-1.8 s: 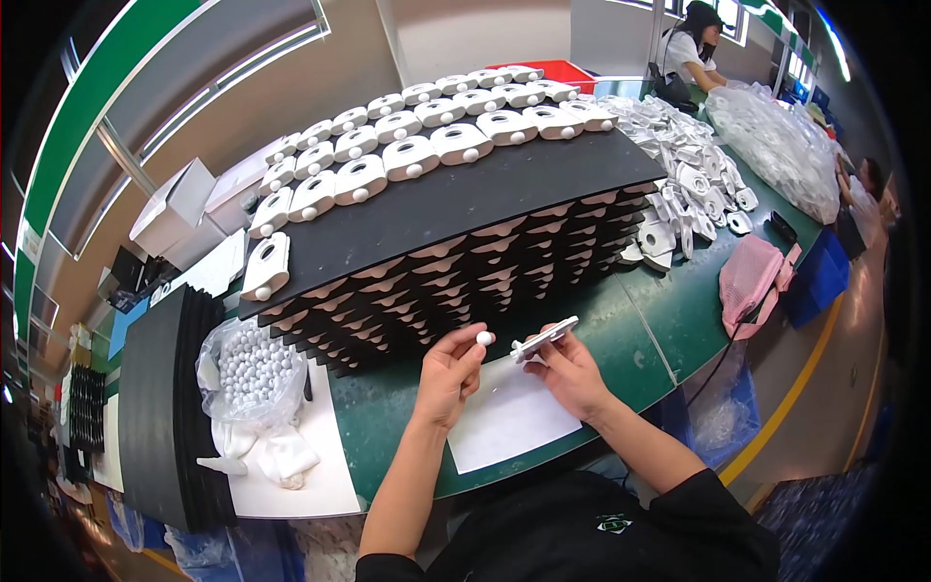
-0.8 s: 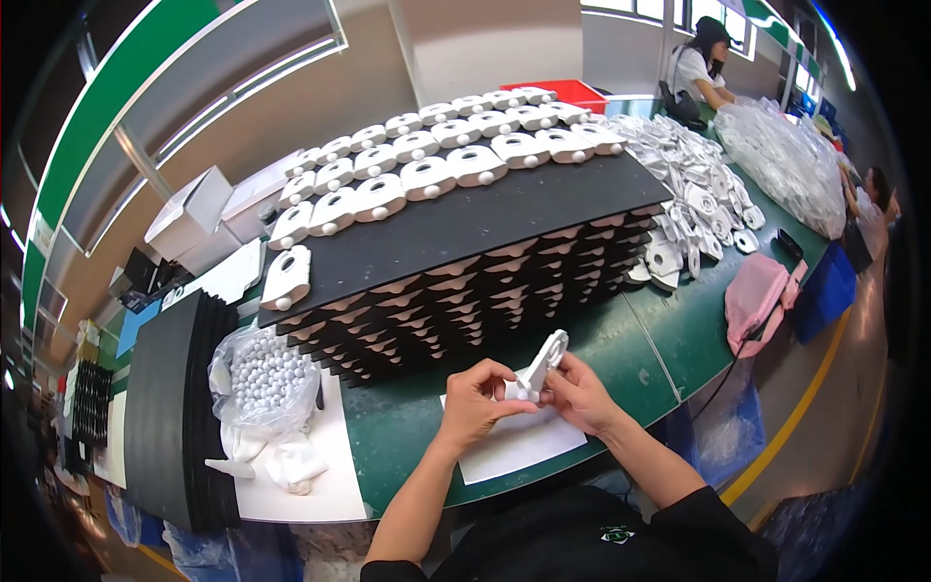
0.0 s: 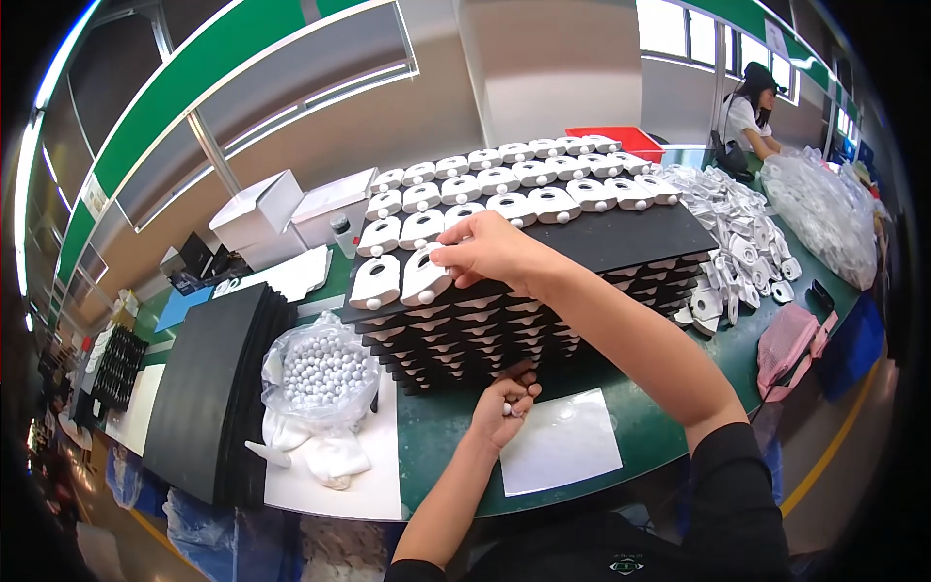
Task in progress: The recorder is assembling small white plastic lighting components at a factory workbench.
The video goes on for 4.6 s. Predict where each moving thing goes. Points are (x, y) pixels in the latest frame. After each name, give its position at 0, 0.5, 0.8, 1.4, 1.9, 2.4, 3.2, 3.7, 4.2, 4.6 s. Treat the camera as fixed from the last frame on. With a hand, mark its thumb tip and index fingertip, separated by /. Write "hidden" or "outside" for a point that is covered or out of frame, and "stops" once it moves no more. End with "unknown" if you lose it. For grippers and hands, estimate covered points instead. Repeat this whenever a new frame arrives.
white plastic housing with round hole: hidden hidden hidden (702, 396) (579, 405) (558, 413) (604, 385) (600, 388) (581, 395) (492, 270)
small white ball knob: hidden hidden hidden (525, 396) (527, 375) (526, 371) (558, 389) (561, 396) (541, 358) (516, 311)
left hand: (523, 386)/(529, 366) (524, 380)/(528, 362) (523, 373)/(532, 366) (528, 377)/(537, 368) (517, 366)/(531, 371) (522, 371)/(524, 368) (556, 393)/(559, 383) (563, 403)/(563, 392) (572, 432)/(566, 394) (547, 388)/(551, 372)
right hand: (434, 257)/(441, 247) (520, 304)/(513, 290) (694, 331)/(705, 313) (712, 393)/(726, 384) (597, 412)/(594, 405) (575, 416)/(573, 409) (608, 389)/(602, 380) (604, 392)/(598, 386) (595, 397)/(586, 389) (518, 259)/(511, 237)

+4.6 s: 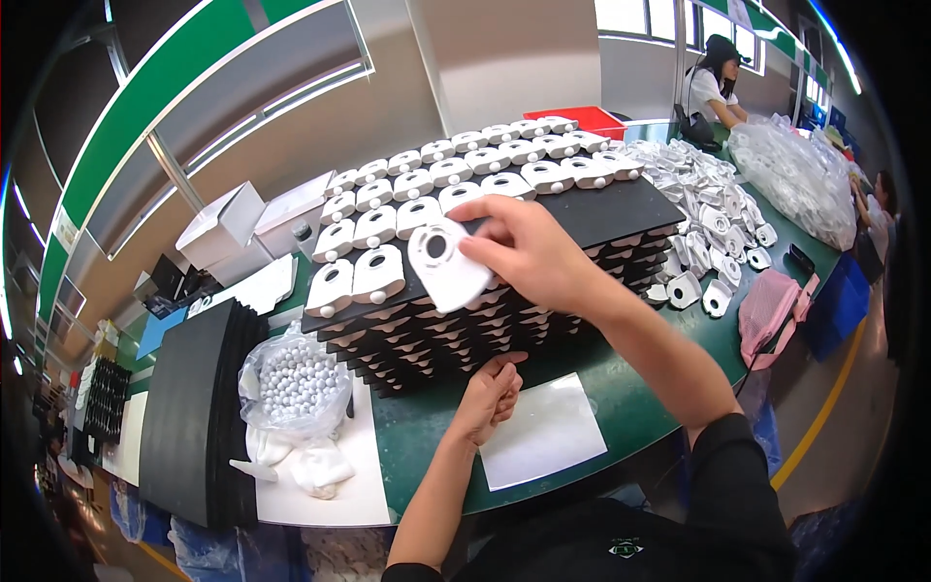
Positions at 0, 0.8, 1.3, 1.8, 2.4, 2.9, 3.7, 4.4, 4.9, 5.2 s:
white plastic housing with round hole: (716, 298) (716, 298) (702, 326) (674, 348) (538, 399) (535, 408) (582, 364) (575, 370) (545, 385) (508, 238)
small white ball knob: (477, 303) (441, 280) stops
small white ball knob: hidden hidden (514, 371) (513, 361) (500, 356) (505, 357) (537, 372) (546, 379) (528, 334) (516, 307)
left hand: (523, 378)/(526, 361) (504, 363)/(516, 372) (504, 362)/(519, 362) (502, 364)/(509, 364) (494, 361)/(497, 355) (498, 365)/(499, 355) (533, 380)/(534, 369) (545, 398)/(538, 378) (548, 411)/(543, 380) (479, 363)/(483, 368)
right hand: (473, 249)/(466, 227) (628, 269)/(630, 264) (697, 346)/(699, 330) (683, 365)/(680, 353) (556, 403)/(552, 393) (556, 408)/(553, 398) (586, 369)/(577, 360) (579, 374)/(573, 364) (569, 383)/(560, 371) (527, 234)/(520, 203)

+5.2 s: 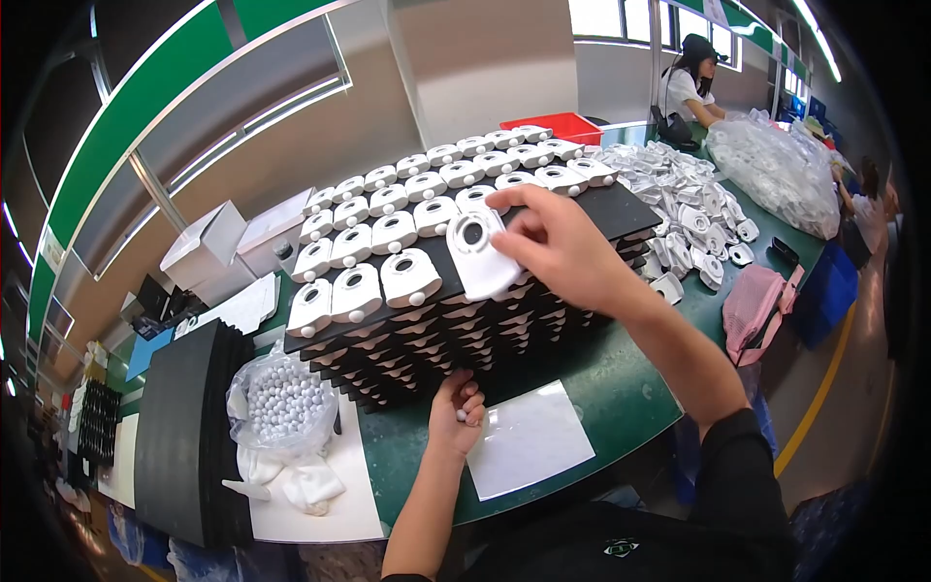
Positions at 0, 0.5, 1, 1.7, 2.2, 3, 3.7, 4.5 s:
white plastic housing with round hole: (639, 296) (639, 296) (639, 296) (627, 375) (518, 411) (533, 402) (558, 376) (542, 383)
small white ball knob: (495, 317) (473, 276) stops
small white ball knob: hidden hidden (476, 376) (491, 372) (492, 372) (494, 372) (523, 395) hidden
left hand: (462, 375)/(467, 380) (480, 380)/(483, 368) (463, 368)/(483, 373) (485, 378)/(487, 369) unknown
right hand: (501, 246)/(493, 216) (503, 218)/(499, 203) (645, 313)/(646, 296) (640, 379)/(640, 365) (536, 413)/(534, 405) (544, 404)/(541, 396) (561, 382)/(553, 370) (547, 383)/(535, 374)

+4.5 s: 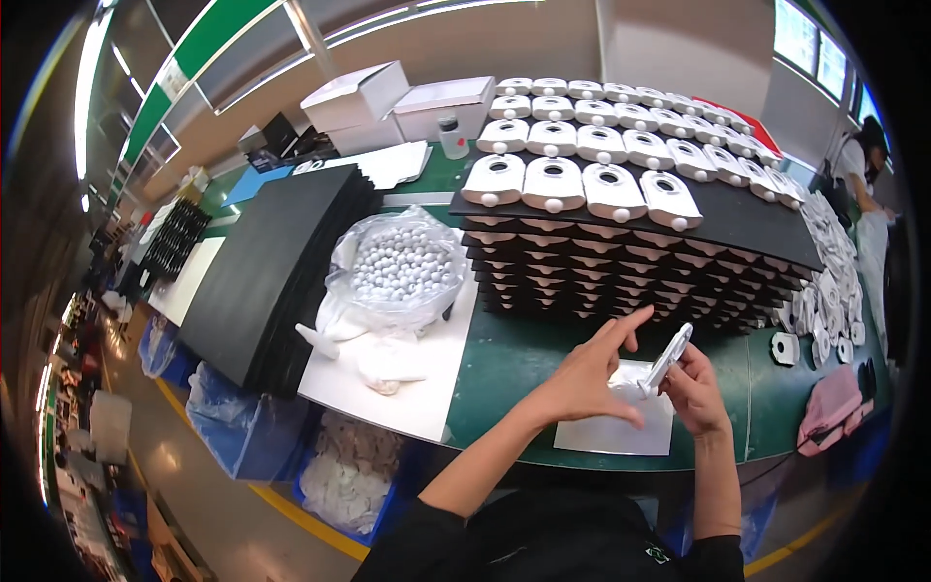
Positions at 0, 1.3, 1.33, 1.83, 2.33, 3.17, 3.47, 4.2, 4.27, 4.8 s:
white plastic housing with round hole: (666, 359) (543, 362) (550, 360) (733, 210) (718, 212) stops
white plastic housing with round hole: (786, 348) (786, 348) (786, 348) (786, 348) (786, 348) (744, 370) (709, 353) (629, 375) (631, 376) (652, 368)
crumpled white wiping cloth: (388, 364) (513, 421) (505, 413) (411, 359) stops
left hand: (642, 417)/(651, 316) (512, 399)/(506, 395) (503, 396)/(497, 392) (417, 359)/(415, 349) (558, 336)/(564, 334) (604, 321)/(611, 329) (611, 322)/(615, 319) (610, 324)/(614, 318) (610, 323)/(615, 318) (620, 333)/(625, 322)
right hand: (672, 362)/(664, 347) (563, 368)/(554, 328) (570, 366)/(560, 324) (746, 206)/(737, 189) (790, 208)/(792, 189) (745, 394)/(749, 380) (727, 367)/(727, 359) (646, 382)/(645, 374) (646, 382)/(646, 374) (657, 377)/(658, 367)

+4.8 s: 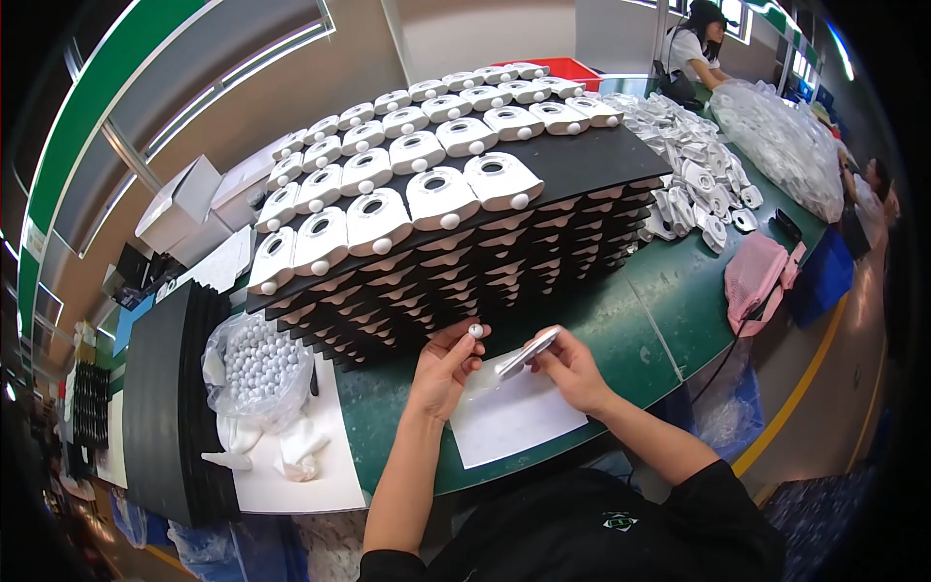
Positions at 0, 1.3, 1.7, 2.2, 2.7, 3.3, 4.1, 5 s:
white plastic housing with round hole: (527, 352) (533, 348) (570, 157) (554, 163) stops
small white ball knob: (476, 330) hidden (587, 186) (584, 184) stops
small white glue bottle: (230, 461) (230, 461) (230, 461) (230, 461) (231, 459) (344, 438) (529, 380) (542, 372)
white tapered bottle cap: (209, 457) (209, 457) (209, 457) (209, 457) (212, 453) (290, 438) (483, 364) (428, 336)
left hand: (473, 337)/(477, 323) (524, 382)/(509, 357) (517, 366)/(509, 344) (501, 354)/(493, 340) (229, 441)/(201, 454) (308, 444)/(314, 426) (480, 364)/(488, 365) (432, 333)/(436, 326)
right hand: (538, 357)/(533, 347) (561, 341)/(552, 331) (587, 142)/(577, 132) (589, 223)/(572, 199) outside (536, 418)/(517, 407) (529, 399)/(542, 367) (522, 384)/(535, 363)

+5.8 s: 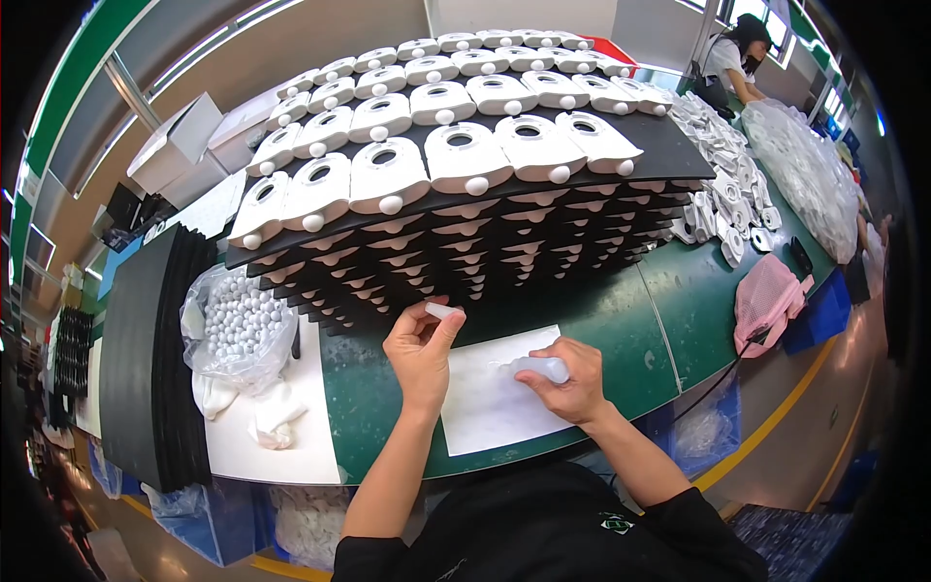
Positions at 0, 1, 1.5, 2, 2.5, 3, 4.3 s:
small white glue bottle: (541, 370) (536, 376) (194, 424) stops
white tapered bottle cap: (444, 311) (507, 357) (179, 416) stops
clear plastic bag of white balls: (240, 323) (240, 323) (240, 323) (240, 323) (239, 304) (253, 302) (242, 319)
left hand: (458, 311)/(449, 301) (523, 371)/(531, 355) (194, 410)/(189, 409) (180, 399)/(156, 401) (177, 283)/(175, 293) (222, 284)/(210, 271) (283, 284)/(271, 280)
right hand: (517, 378)/(540, 361) (555, 360)/(534, 364) (603, 304)/(580, 314) (603, 306)/(586, 314) (588, 313)/(575, 321) (584, 316)/(575, 325) (589, 315)/(582, 321)

